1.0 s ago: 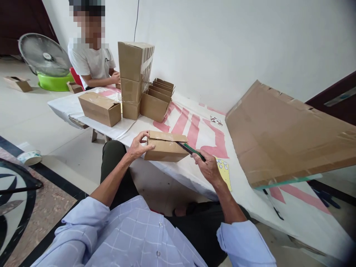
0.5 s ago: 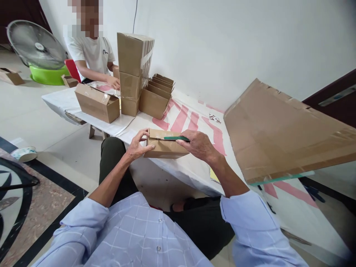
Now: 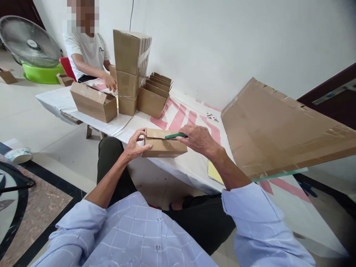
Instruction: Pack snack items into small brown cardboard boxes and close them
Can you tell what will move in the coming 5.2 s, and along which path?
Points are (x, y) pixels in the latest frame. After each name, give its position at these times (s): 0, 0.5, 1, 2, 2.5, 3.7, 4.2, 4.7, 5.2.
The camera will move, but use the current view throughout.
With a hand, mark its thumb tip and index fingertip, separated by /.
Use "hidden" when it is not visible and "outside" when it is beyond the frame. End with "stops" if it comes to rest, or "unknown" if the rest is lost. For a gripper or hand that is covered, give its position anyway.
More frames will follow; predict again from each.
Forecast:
small brown cardboard box: (165, 143) (167, 144) (169, 149) (172, 149) (172, 149) (174, 150) (173, 153) (173, 155) (172, 159)
green utility knife: (176, 136) (187, 137) (193, 141) (236, 179) (238, 187) stops
left hand: (152, 145)/(146, 138) (155, 145)/(151, 138) (157, 147)/(156, 133) (157, 147)/(157, 139) (157, 146)/(156, 143) (163, 133)/(160, 132) (166, 132)/(163, 133) (163, 137)/(162, 138) (153, 147)/(156, 150)
right hand: (178, 136)/(179, 136) (190, 138)/(190, 139) (189, 140)/(189, 140) (231, 173)/(232, 175) (189, 147)/(186, 141) (185, 137)/(183, 141) (171, 134)/(169, 129) (171, 129)/(172, 137) (199, 139)/(195, 144)

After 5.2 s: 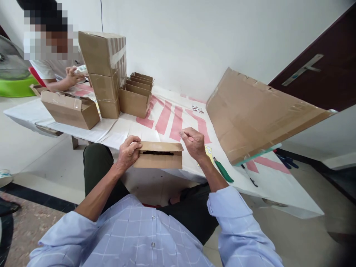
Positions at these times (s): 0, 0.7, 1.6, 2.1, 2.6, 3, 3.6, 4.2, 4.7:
small brown cardboard box: (159, 156) (154, 162) (155, 165) (154, 167) (156, 168) (154, 166) (160, 160) stops
left hand: (138, 147)/(141, 149) (136, 153)/(140, 155) (135, 155)/(142, 157) (130, 159)/(141, 155) (131, 159)/(146, 153) (133, 155)/(146, 148) (144, 147)/(149, 143) (149, 143)/(149, 143) (149, 142)/(149, 143)
right hand: (180, 132)/(178, 137) (167, 157)/(162, 160) (173, 155)/(168, 156) (178, 163)/(170, 163) (179, 163)/(173, 161) (170, 167)/(166, 167) (176, 145)/(174, 149) (172, 143)/(170, 145) (167, 144)/(166, 145)

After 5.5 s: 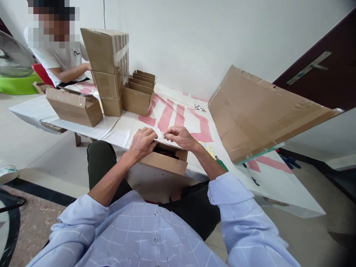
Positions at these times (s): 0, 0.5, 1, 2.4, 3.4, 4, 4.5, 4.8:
small brown cardboard box: (163, 158) (168, 161) (169, 161) (172, 156) (171, 150) (171, 153) (175, 154) (172, 156)
left hand: (154, 141)/(156, 141) (158, 142)/(163, 142) (157, 142)/(160, 145) (158, 137)/(161, 139) (154, 137)/(156, 133) (155, 156)/(155, 131) (142, 147)/(143, 129) (144, 158)/(145, 137)
right hand: (165, 137)/(165, 138) (165, 141)/(164, 143) (168, 143)/(166, 144) (172, 138)/(171, 142) (179, 149)/(179, 144) (174, 170)/(173, 166) (191, 158)/(189, 160) (183, 155)/(186, 162)

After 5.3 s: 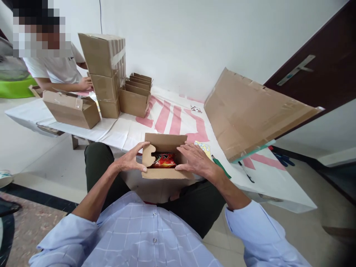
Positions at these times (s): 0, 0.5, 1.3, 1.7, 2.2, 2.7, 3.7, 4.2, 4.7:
small brown cardboard box: (165, 158) (165, 155) (163, 146) (159, 135) (165, 124) stops
red snack packet: (164, 160) (162, 162) (164, 141) (175, 122) (158, 137) (159, 151) (161, 139) (169, 118) (166, 108)
left hand: (147, 170)/(151, 142) (149, 174)/(152, 141) (149, 154)/(150, 126) (144, 138)/(140, 120) (154, 142)/(152, 130) (151, 154)/(150, 145) (152, 143)/(150, 132) (156, 122)/(153, 111) (157, 111)/(154, 100)
right hand: (175, 165)/(176, 151) (169, 168)/(168, 161) (177, 140)/(171, 144) (186, 126)/(177, 124) (171, 145)/(175, 129) (166, 152)/(165, 149) (167, 145)/(168, 140) (176, 126)/(177, 118) (173, 111)/(174, 106)

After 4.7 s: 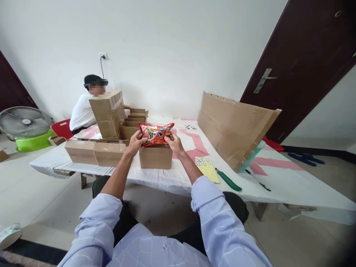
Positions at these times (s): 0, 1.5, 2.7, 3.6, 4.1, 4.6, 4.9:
small brown cardboard box: (156, 156) (156, 156) (158, 150) hidden hidden (134, 137) (133, 138)
red snack packet: (156, 135) (157, 146) (138, 124) (135, 129) (135, 129) hidden hidden
small brown cardboard box: (110, 154) (110, 154) (110, 154) (119, 147) (125, 160) (146, 160) (145, 156)
left hand: (149, 138)/(146, 130) (151, 152)/(147, 149) (129, 130)/(129, 126) (128, 139)/(128, 134) (126, 166)/(135, 150) (154, 167)/(154, 154) (140, 152)/(138, 147)
right hand: (163, 136)/(164, 132) (170, 149)/(169, 141) (164, 158)/(169, 140) unknown

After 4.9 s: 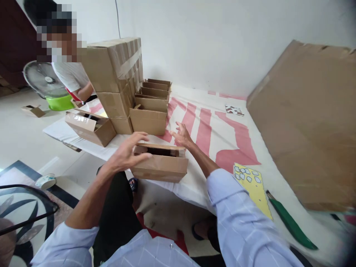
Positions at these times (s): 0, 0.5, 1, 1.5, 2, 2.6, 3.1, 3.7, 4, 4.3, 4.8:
small brown cardboard box: (159, 162) (166, 167) (174, 176) (173, 180) (173, 179) (175, 183) (178, 184) (180, 182) (180, 187) (180, 183) (180, 183)
left hand: (152, 154)/(151, 143) (145, 161)/(149, 150) (154, 178)/(157, 156) (152, 181)/(155, 155) (145, 177)/(154, 155) (157, 186)/(161, 173) (163, 184)/(164, 176) (167, 184)/(169, 172) (185, 187)/(178, 177) (190, 182)/(184, 179) (184, 179)/(181, 181)
right hand: (168, 130)/(173, 121) (194, 157)/(189, 154) (221, 181)/(205, 179) (220, 237)/(208, 201) (214, 201)/(212, 201) (213, 199)/(208, 200) (210, 209)/(201, 208) (193, 188)/(191, 193) (189, 187)/(186, 191) (189, 184)/(187, 187) (190, 184)/(191, 184)

